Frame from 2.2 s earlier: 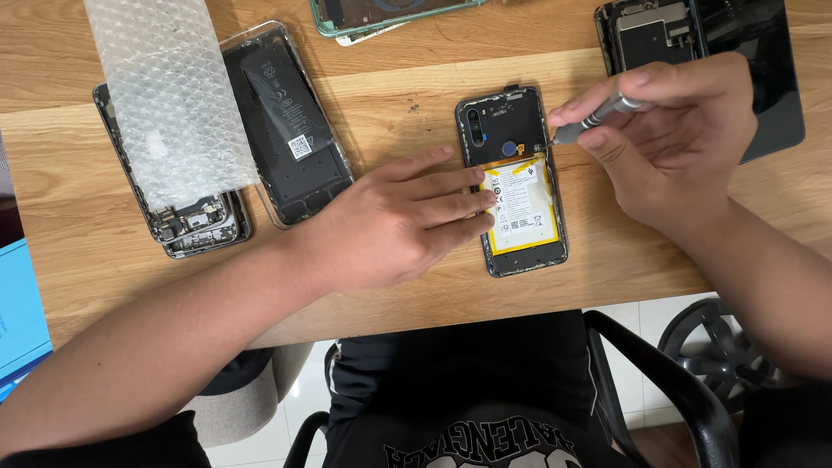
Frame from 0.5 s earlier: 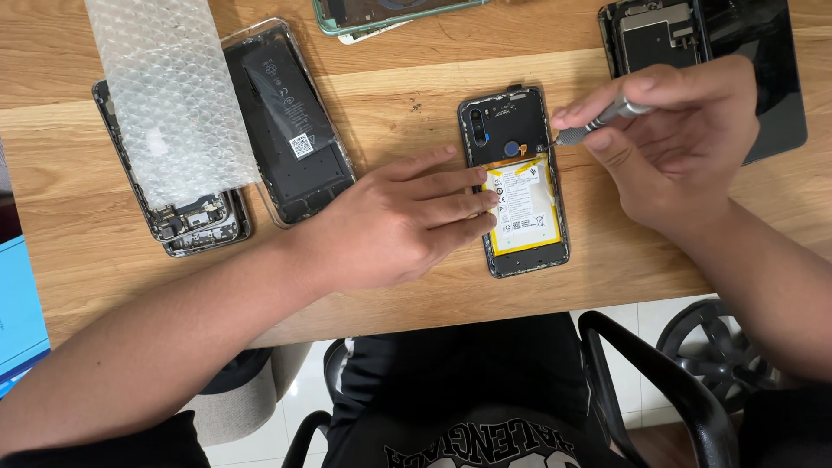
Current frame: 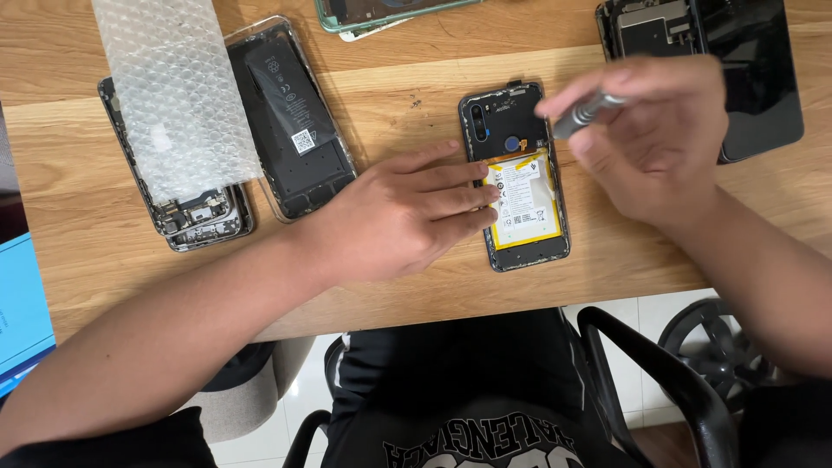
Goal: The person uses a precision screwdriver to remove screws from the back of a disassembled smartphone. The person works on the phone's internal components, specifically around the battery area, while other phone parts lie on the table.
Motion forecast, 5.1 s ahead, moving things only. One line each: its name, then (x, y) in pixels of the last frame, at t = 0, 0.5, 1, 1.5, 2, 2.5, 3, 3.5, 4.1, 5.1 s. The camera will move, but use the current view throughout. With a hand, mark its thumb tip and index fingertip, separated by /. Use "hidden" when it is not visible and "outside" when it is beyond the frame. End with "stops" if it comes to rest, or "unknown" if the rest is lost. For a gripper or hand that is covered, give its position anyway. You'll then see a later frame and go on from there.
silver precision screwdriver: (584, 114) (592, 100) (572, 122) (588, 92) (590, 93) (589, 94) (586, 97) (588, 97) (579, 134) (592, 111)
left hand: (476, 222)/(492, 217) (469, 224)/(491, 216) (467, 227)/(487, 215) (469, 223)/(484, 214) (469, 222)/(484, 216) (469, 222)/(485, 214) (471, 222)/(483, 215) (471, 223)/(482, 215) (504, 221)/(529, 189) (513, 234)/(544, 167)
right hand: (569, 142)/(619, 92) (566, 128)/(631, 74) (560, 146)/(594, 99) (573, 124)/(622, 52) (572, 123)/(624, 56) (573, 125)/(625, 55) (571, 126)/(622, 58) (572, 126)/(623, 61) (580, 146)/(609, 120) (575, 134)/(647, 81)

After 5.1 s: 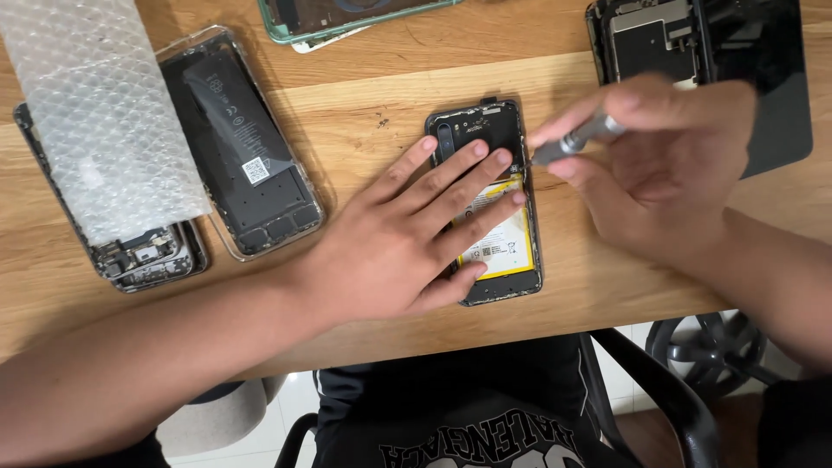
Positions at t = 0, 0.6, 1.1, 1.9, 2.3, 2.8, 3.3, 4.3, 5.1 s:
silver precision screwdriver: (572, 143) (567, 150) (559, 165) (574, 139) (582, 138) (564, 162) (561, 158) (558, 182) (573, 156)
right hand: (555, 164)/(635, 117) (538, 181)/(604, 121) (558, 187)/(607, 142) (524, 181)/(624, 109) (537, 169)/(631, 101) (568, 174)/(606, 136) (527, 198)/(592, 144) (532, 215)/(583, 181) (539, 182)/(613, 137)

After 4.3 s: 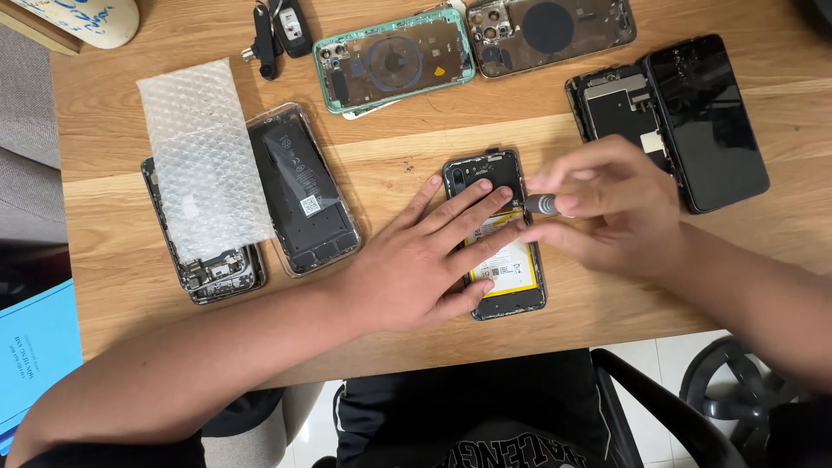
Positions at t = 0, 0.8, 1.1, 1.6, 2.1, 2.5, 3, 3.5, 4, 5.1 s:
silver precision screwdriver: (546, 204) (555, 184) (557, 176) (552, 174) (549, 192) (547, 193) (555, 186) stops
right hand: (530, 233)/(561, 200) (533, 207)/(579, 167) (531, 217)/(586, 149) (542, 197)/(583, 153) (532, 214)/(565, 182) (531, 215)/(562, 183) (529, 215)/(579, 166) (553, 204)/(584, 174) (539, 221)/(582, 169) (538, 222)/(579, 170)

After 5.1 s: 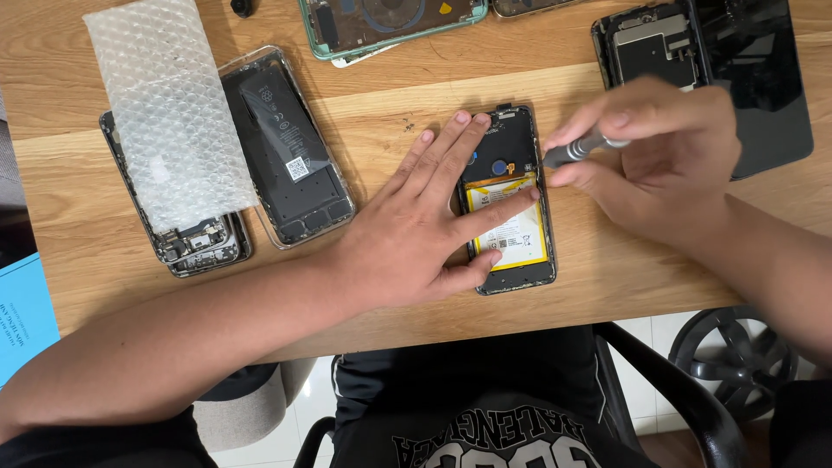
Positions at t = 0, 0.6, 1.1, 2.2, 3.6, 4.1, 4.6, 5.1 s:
silver precision screwdriver: (577, 149) (578, 145) (578, 142) (605, 135) (592, 75) (539, 115) stops
left hand: (504, 252)/(538, 190) (503, 254)/(539, 188) (504, 254)/(537, 191) (485, 295)/(511, 254) (483, 218)/(482, 201) (487, 231)/(489, 207) stops
right hand: (555, 190)/(611, 129) (560, 185)/(616, 104) (571, 164)/(611, 111) (577, 156)/(598, 115) (573, 92)/outside (519, 141)/(581, 47) (514, 146)/(578, 47) (518, 155)/(576, 55)

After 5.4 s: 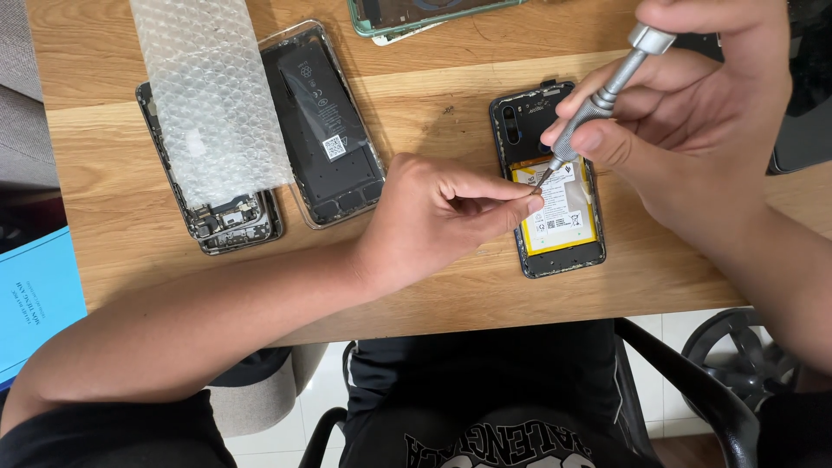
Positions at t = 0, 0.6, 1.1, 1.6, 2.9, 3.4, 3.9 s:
silver precision screwdriver: (601, 101) (622, 119) (576, 142) (558, 141) (547, 137) (537, 148) (544, 133)
left hand: (532, 210)/(536, 194) (535, 215)/(536, 183) (537, 292)/(548, 290) (536, 279)/(546, 277) stops
right hand: (577, 140)/(654, 30) (585, 149)/(705, 54) (554, 162)/(637, 98) (539, 165)/(596, 113) (545, 162)/(582, 103) (534, 188)/(559, 135) (536, 167)/(581, 100)

